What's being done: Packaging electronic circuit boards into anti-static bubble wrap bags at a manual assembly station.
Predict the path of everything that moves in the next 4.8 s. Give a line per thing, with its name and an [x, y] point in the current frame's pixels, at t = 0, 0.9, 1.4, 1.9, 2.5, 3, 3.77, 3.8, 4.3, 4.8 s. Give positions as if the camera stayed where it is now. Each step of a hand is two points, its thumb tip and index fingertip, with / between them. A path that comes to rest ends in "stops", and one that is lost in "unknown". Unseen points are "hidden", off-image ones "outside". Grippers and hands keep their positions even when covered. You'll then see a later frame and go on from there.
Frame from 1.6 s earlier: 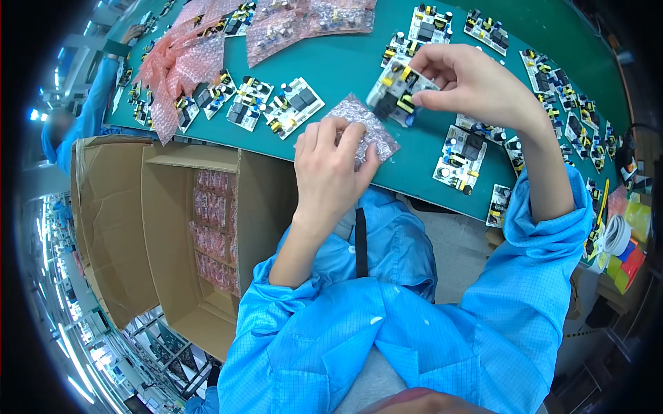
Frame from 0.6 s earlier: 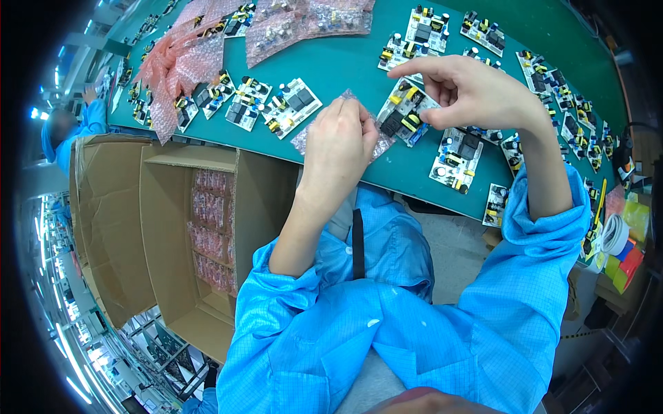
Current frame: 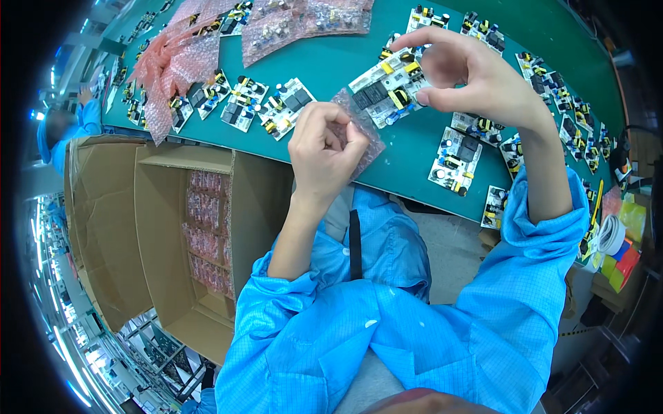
white circuit board with yellow components: [390, 89] [400, 106] [397, 108] [381, 111] [377, 105] [371, 108] [355, 86] [356, 90] [352, 103] [341, 139]
pink bubble wrap bag: [352, 135] [354, 134] [358, 130] [349, 118] [349, 110] [354, 113] [322, 106] [325, 106] [337, 111] [332, 147]
left hand: [352, 129]/[343, 126] [364, 132]/[357, 129] [368, 130]/[363, 121] [359, 123]/[353, 113] [360, 118]/[356, 110] [374, 122]/[372, 113] [239, 107]/[252, 73] [247, 104]/[272, 71] [275, 95]/[311, 66] [270, 122]/[329, 90]
right hand: [420, 97]/[392, 50] [417, 98]/[401, 68] [414, 115]/[393, 74] [403, 129]/[379, 79] [399, 120]/[384, 60] [395, 122]/[380, 63] [399, 102]/[383, 40] [401, 103]/[384, 40] [399, 113]/[376, 45] [399, 144]/[361, 64]

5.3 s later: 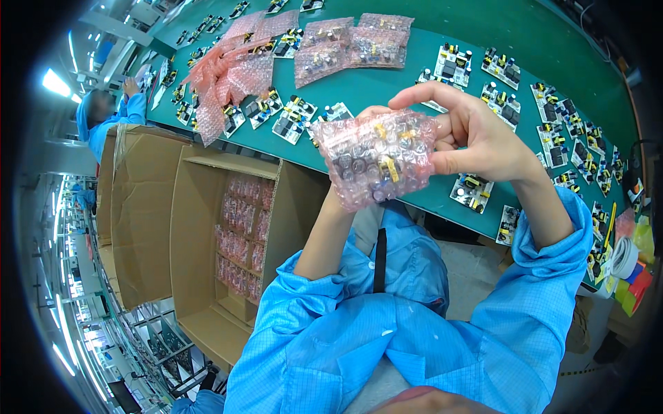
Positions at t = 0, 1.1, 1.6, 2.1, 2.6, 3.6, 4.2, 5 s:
white circuit board with yellow components: [381, 157] [379, 114] [371, 124] [404, 105] [404, 93] [326, 59] stops
pink bubble wrap bag: [374, 159] [375, 114] [367, 124] [401, 106] [402, 95] [325, 61] stops
white circuit board with yellow components: hidden hidden hidden hidden outside outside [355, 1] outside
left hand: [386, 142]/[388, 112] [377, 122]/[363, 95] [373, 129]/[353, 102] [402, 116]/[376, 91] [386, 97]/[370, 74] [294, 62]/[273, 56] [302, 87]/[269, 70] [270, 83]/[261, 74]
right hand: [420, 171]/[392, 105] [419, 122]/[419, 101] [415, 163]/[405, 137] [440, 124]/[448, 114] [475, 112]/[491, 93] [497, 109]/[511, 100] [360, 10]/outside [376, 6]/[389, 5]

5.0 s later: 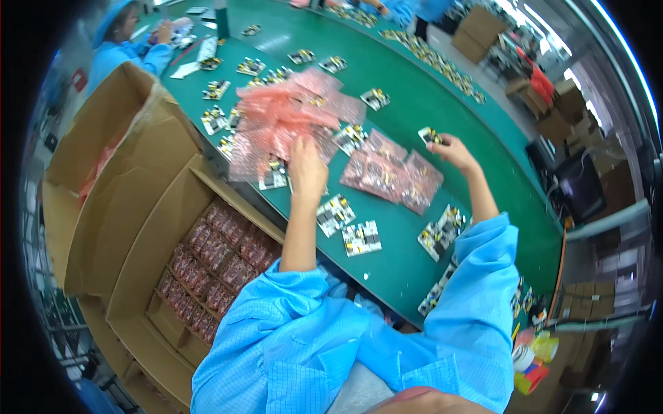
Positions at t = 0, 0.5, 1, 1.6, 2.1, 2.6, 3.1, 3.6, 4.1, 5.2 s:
white circuit board with yellow components: [431, 138] [444, 265] [420, 273] [438, 279] [439, 265] [441, 254] [437, 251] [434, 257] [428, 255] [434, 246]
pink bubble wrap bag: [311, 147] [324, 148] [354, 162] [397, 251] [394, 262] [402, 265] [392, 264] [392, 266] [403, 262] [421, 238]
left hand: [315, 155]/[312, 142] [334, 156]/[326, 137] [361, 171]/[356, 166] [401, 287]/[411, 270] [390, 289]/[399, 278] [385, 253]/[395, 243] [395, 271]/[399, 266] [393, 270]/[397, 266] [400, 268]/[408, 263] [422, 248]/[430, 245]
right hand: [426, 147]/[430, 143] [438, 291]/[447, 247] [416, 295]/[424, 257] [438, 296]/[442, 271] [447, 279]/[451, 263] [452, 258]/[452, 250] [448, 261]/[450, 249] [448, 269]/[446, 249] [441, 268]/[441, 251] [444, 267]/[449, 247]

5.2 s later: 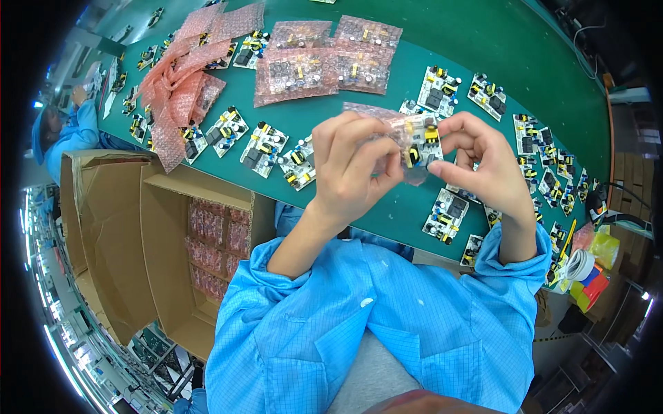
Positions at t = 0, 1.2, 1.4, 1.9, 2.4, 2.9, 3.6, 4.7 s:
white circuit board with yellow components: [412, 141] [402, 129] [405, 130] [402, 134] [385, 103] [369, 31] stops
pink bubble wrap bag: [381, 137] [383, 128] [390, 130] [395, 134] [383, 104] [369, 32] stops
pink bubble wrap bag: [239, 21] [239, 21] [239, 21] [239, 21] [239, 21] [239, 21] [232, 19] [375, 204]
left hand: [387, 151]/[391, 147] [411, 160]/[415, 162] [414, 156]/[419, 156] [376, 132]/[324, 65] [368, 91]/[354, 55] [331, 13]/outside [260, 18]/[247, 22] [395, 241]/[408, 207]
right hand: [435, 172]/[436, 136] [431, 164]/[430, 130] [430, 168]/[426, 132] [428, 160]/[426, 123] [438, 154]/[425, 113] [464, 157]/[454, 124] [468, 206]/[459, 157] [403, 5]/outside

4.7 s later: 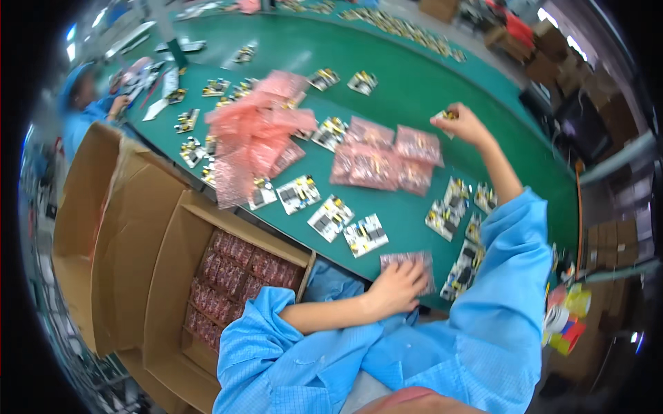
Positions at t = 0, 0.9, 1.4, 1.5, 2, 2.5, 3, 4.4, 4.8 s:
white circuit board with yellow components: [448, 120] [447, 258] [440, 264] [441, 262] [451, 248] [446, 254] [444, 252] [434, 244] [439, 236]
pink bubble wrap bag: [407, 271] [400, 261] [398, 260] [397, 260] [401, 259] [403, 258] [418, 244] [413, 249] [424, 239]
left hand: [412, 304]/[425, 276] [396, 278]/[401, 262] [396, 273]/[399, 265] [395, 273]/[399, 265] [396, 268]/[401, 261] [402, 263]/[405, 244] [415, 267]/[424, 255] [412, 253]/[416, 247] [422, 242]/[428, 237]
right hand: [434, 123]/[449, 111] [444, 266]/[441, 236] [442, 281]/[435, 246] [442, 280]/[439, 244] [458, 268]/[449, 234] [459, 273]/[451, 242] [453, 271]/[443, 238] [445, 254]/[438, 224] [446, 252]/[441, 220]

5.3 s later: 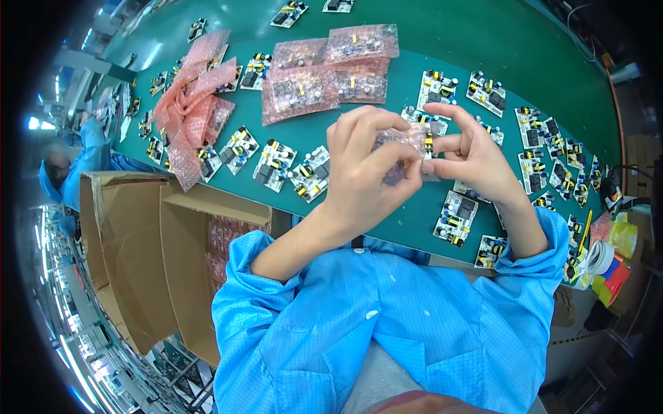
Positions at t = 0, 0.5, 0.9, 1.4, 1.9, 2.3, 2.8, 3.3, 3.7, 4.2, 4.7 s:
white circuit board with yellow components: [412, 147] [412, 134] [417, 127] [415, 136] [360, 73] [353, 75] stops
pink bubble wrap bag: [394, 148] [397, 133] [406, 126] [410, 135] [358, 73] [353, 76] stops
white circuit board with yellow components: [338, 4] [338, 4] [338, 4] [338, 4] [338, 4] [338, 4] [338, 4] [391, 4] [392, 9] [427, 168] [401, 177]
pink bubble wrap bag: [218, 77] [218, 77] [218, 77] [218, 77] [218, 77] [218, 77] [215, 81] [399, 200] [388, 190] [370, 190] [367, 195]
left hand: [409, 162]/[409, 157] [407, 146]/[410, 141] [416, 140]/[422, 133] [409, 131]/[359, 68] [344, 64]/[336, 45] [305, 64]/[296, 46] [222, 83]/[217, 76] [397, 221]/[404, 211] [386, 222]/[398, 199] [382, 226]/[370, 190] [371, 219]/[369, 207]
right hand: [427, 173]/[422, 113] [424, 156]/[424, 105] [427, 146]/[428, 104] [428, 150]/[424, 102] [439, 141]/[433, 94] [432, 162]/[419, 129] [442, 143]/[432, 116] [380, 12]/outside [389, 18]/[404, 18] [446, 204]/[438, 139] [427, 214]/[441, 155]

